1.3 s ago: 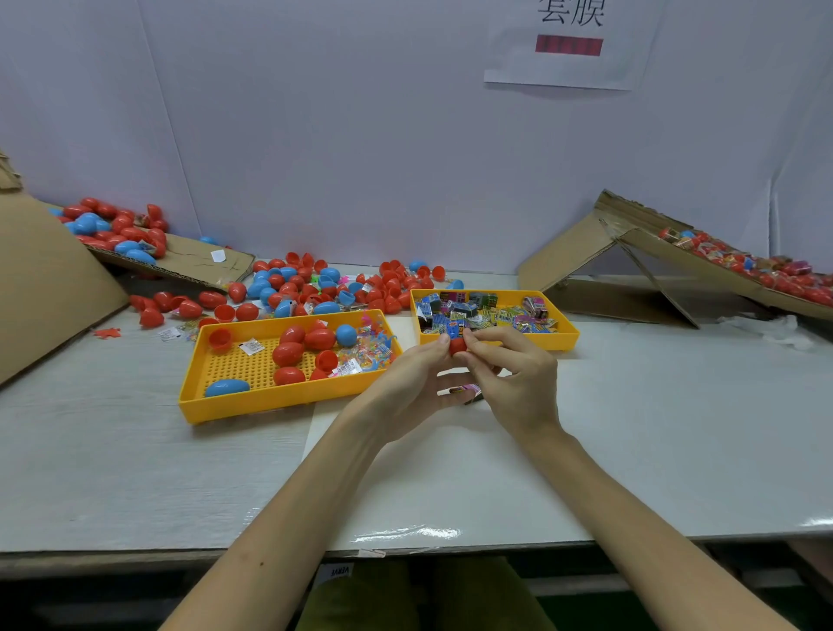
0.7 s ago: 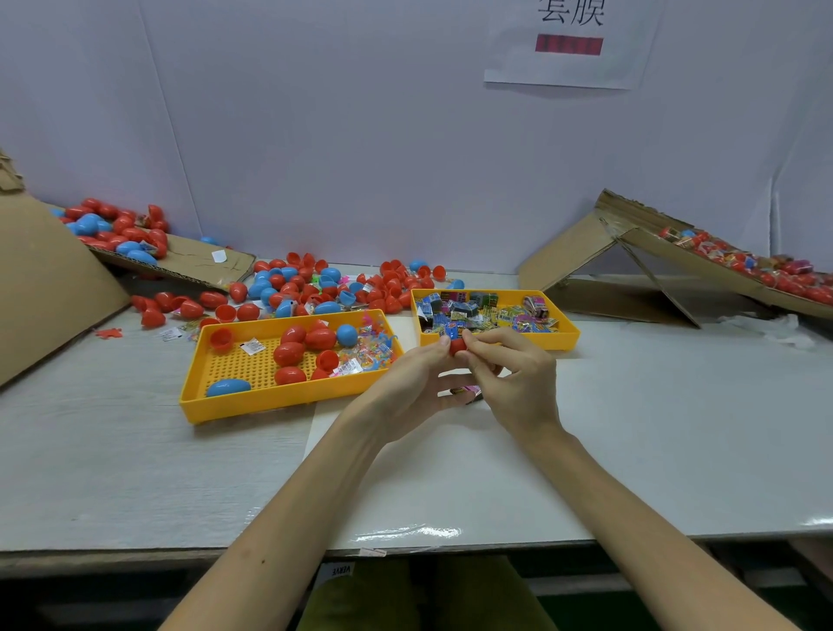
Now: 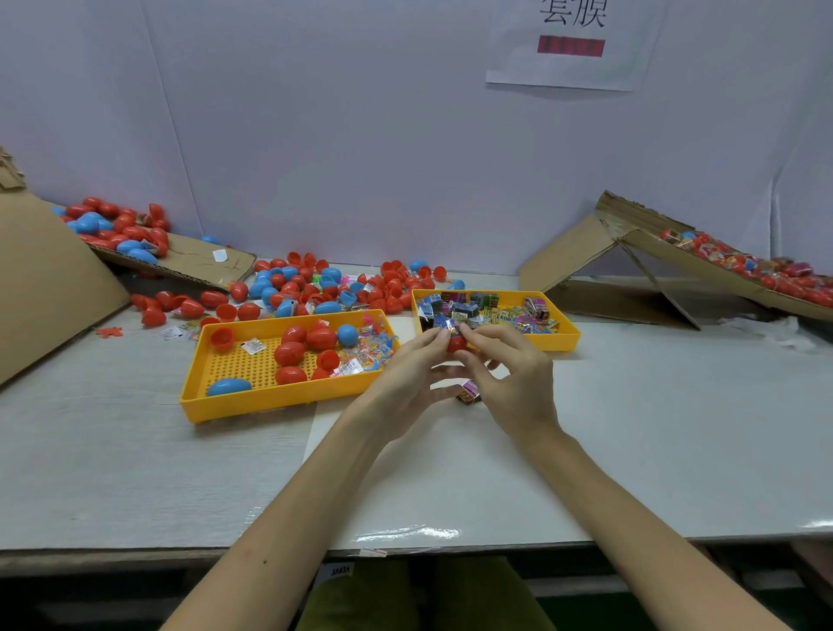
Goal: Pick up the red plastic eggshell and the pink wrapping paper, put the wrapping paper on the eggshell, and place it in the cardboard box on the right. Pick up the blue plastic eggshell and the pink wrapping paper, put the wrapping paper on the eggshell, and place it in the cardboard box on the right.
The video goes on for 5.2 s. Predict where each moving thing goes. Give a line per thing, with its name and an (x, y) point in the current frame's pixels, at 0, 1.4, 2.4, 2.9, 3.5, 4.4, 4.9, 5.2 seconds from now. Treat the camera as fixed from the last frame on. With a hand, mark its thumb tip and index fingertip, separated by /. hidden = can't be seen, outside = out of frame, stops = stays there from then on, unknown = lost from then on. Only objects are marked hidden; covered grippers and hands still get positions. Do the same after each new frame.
pink wrapper sleeve: (470, 389) (470, 389) (480, 384) (473, 387) (477, 387) (499, 368) (483, 367) (482, 353)
stack of green wrapper sleeves: (467, 398) (467, 398) (487, 392) (480, 395) (485, 395) (483, 390) stops
left hand: (454, 327)/(474, 336) (462, 334)/(460, 326) (468, 388)/(475, 365) (467, 391)/(469, 358) (468, 393)/(471, 365) (470, 395)/(467, 366) (474, 364)/(480, 370) (473, 355)/(477, 361)
right hand: (465, 349)/(466, 322) (458, 355)/(465, 310) (580, 236)/(571, 244) (471, 378)/(472, 367) (476, 375)/(474, 353) (507, 353)/(506, 339) (484, 353)/(483, 338) (493, 336)/(493, 348)

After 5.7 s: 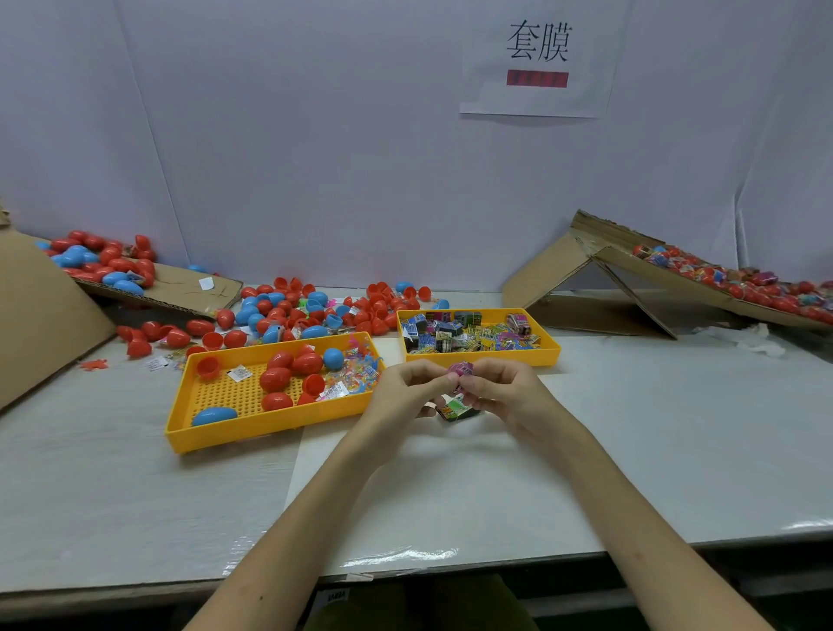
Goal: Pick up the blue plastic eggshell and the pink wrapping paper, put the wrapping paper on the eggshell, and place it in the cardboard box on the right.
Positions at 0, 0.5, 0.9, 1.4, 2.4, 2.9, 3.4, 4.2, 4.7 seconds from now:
left hand: (459, 373)/(457, 383) (453, 381)/(451, 391) (458, 395)/(454, 404) (443, 382)/(439, 395) (446, 384)/(442, 393) (409, 350)/(410, 342) (370, 351)/(342, 336) (373, 350)/(348, 340) (370, 357)/(345, 342)
right hand: (458, 381)/(454, 380) (465, 380)/(459, 355) (465, 383)/(464, 360) (465, 384)/(464, 366) (463, 381)/(459, 366) (471, 371)/(461, 343) (473, 368)/(460, 348) (472, 368)/(460, 355) (470, 369)/(459, 358)

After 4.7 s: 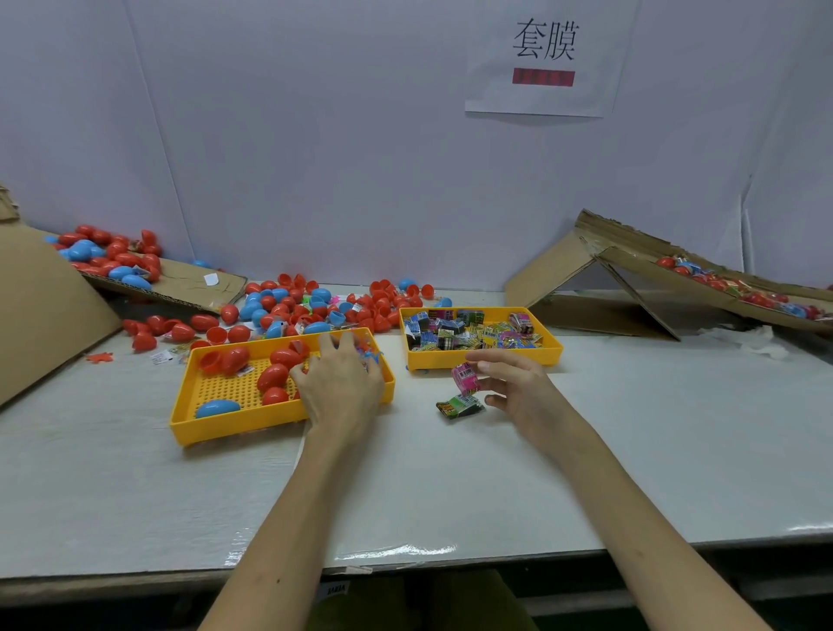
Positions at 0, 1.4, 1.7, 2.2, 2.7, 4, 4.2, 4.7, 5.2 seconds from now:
pink wrapper sleeve: (465, 377) (472, 357) (471, 357) (465, 370) (460, 365) (466, 373) stops
blue plastic egg: hidden (447, 356) (448, 360) (448, 370) (443, 365) (449, 370) stops
left hand: (372, 354)/(348, 339) (438, 340)/(442, 341) (438, 341)/(444, 344) (451, 356)/(448, 355) (454, 362)/(447, 352) (456, 367)/(451, 355) (454, 371)/(450, 359) stops
right hand: (472, 366)/(461, 355) (506, 343)/(478, 338) (504, 342)/(477, 341) (475, 363)/(468, 352) (468, 357)/(464, 352) (469, 363)/(467, 359) stops

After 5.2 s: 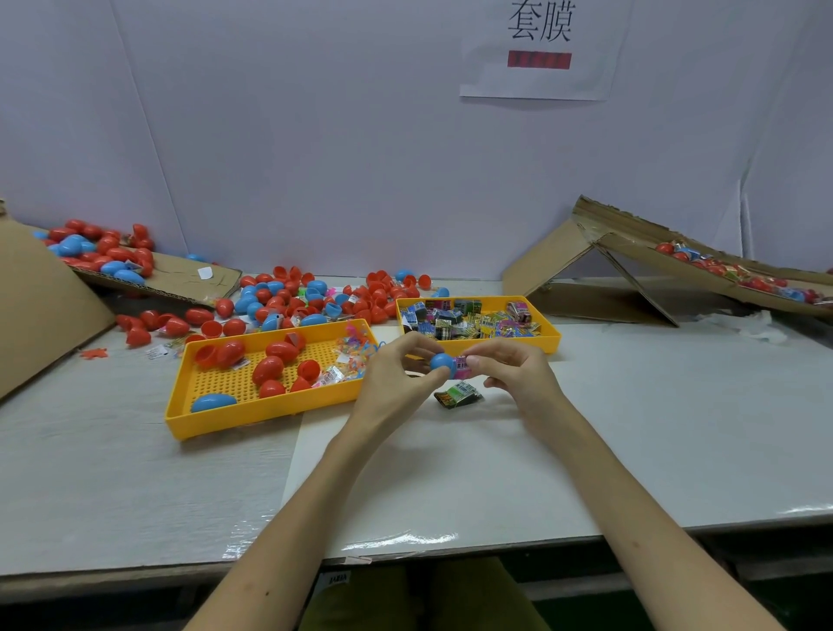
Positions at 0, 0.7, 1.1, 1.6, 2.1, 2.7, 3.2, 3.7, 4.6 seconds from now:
pink wrapper sleeve: (461, 367) (461, 369) (458, 365) (441, 341) (445, 334) (446, 333) (440, 336) (434, 340) (443, 337)
blue plastic egg: (444, 364) (445, 368) (445, 370) (436, 348) (444, 347) stops
left hand: (446, 364)/(444, 353) (450, 367)/(460, 353) (457, 370)/(454, 362) (444, 349)/(432, 345) (446, 347)/(437, 346) (441, 347)/(439, 343) (441, 351)/(434, 345) (446, 358)/(434, 340) (439, 347)/(446, 345)
right hand: (465, 356)/(463, 352) (462, 360)/(460, 356) (455, 367)/(457, 350) (439, 370)/(452, 345) (446, 366)/(458, 340) (453, 360)/(461, 333) (451, 364)/(455, 330) stops

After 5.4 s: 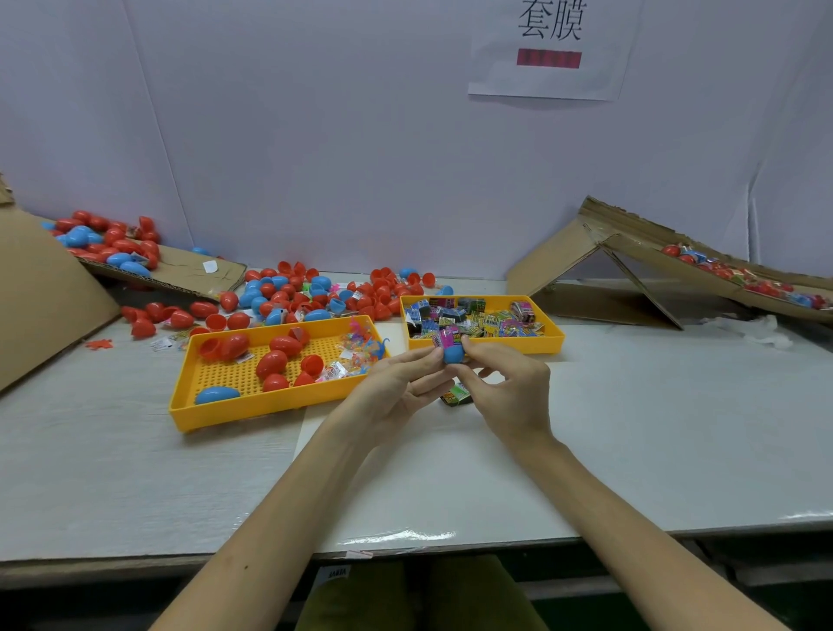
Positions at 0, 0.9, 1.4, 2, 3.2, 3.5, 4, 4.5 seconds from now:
left hand: (446, 350)/(455, 348) (449, 348)/(459, 351) (454, 358)/(462, 353) (441, 343)/(452, 345) (434, 337)/(438, 338) (431, 346)/(438, 337) (434, 344)/(443, 335) (433, 330)/(449, 325)
right hand: (454, 366)/(463, 340) (453, 369)/(459, 339) (458, 363)/(458, 335) (447, 366)/(453, 338) (447, 370)/(448, 340) (444, 367)/(447, 336) (447, 363)/(448, 333) (464, 351)/(458, 330)

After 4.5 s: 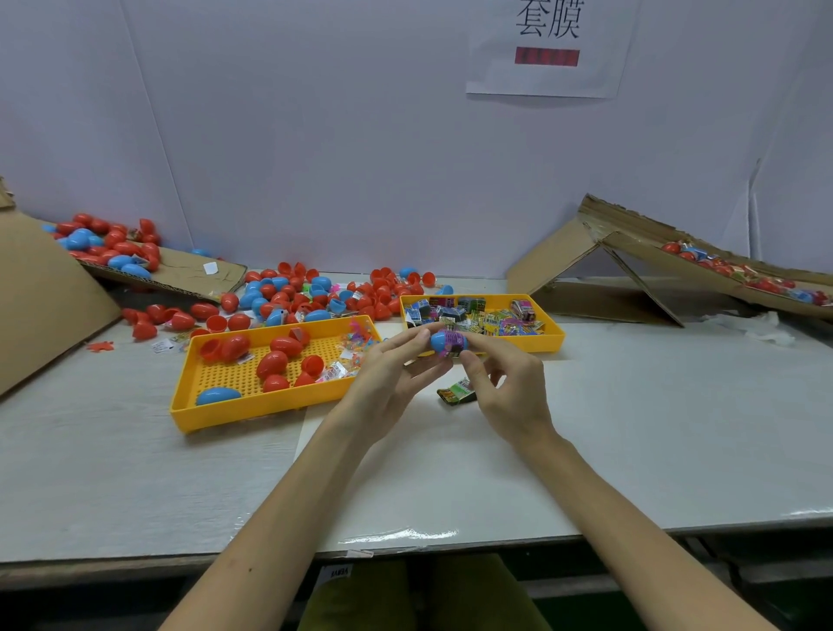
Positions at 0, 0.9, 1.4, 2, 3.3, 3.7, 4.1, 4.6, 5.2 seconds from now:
pink wrapper sleeve: (453, 342) (441, 348) (438, 350) (435, 357) (490, 338) (488, 340) (482, 335) (654, 221) hidden
blue plastic egg: (445, 342) (448, 348) (443, 353) (439, 362) (485, 335) (481, 339) (482, 336) (646, 221) hidden
left hand: (433, 329)/(448, 324) (435, 339)/(449, 330) (428, 344)/(444, 332) (431, 344)/(443, 338) (463, 402)/(465, 378) (449, 398)/(463, 380) (447, 397)/(468, 389) (452, 396)/(467, 385) (450, 396)/(451, 364)
right hand: (463, 350)/(457, 329) (452, 356)/(453, 331) (444, 364)/(450, 333) (440, 376)/(447, 346) (497, 336)/(487, 332) (496, 327)/(477, 345) (489, 337)/(485, 334) (551, 254)/(543, 255) (450, 381)/(449, 365)

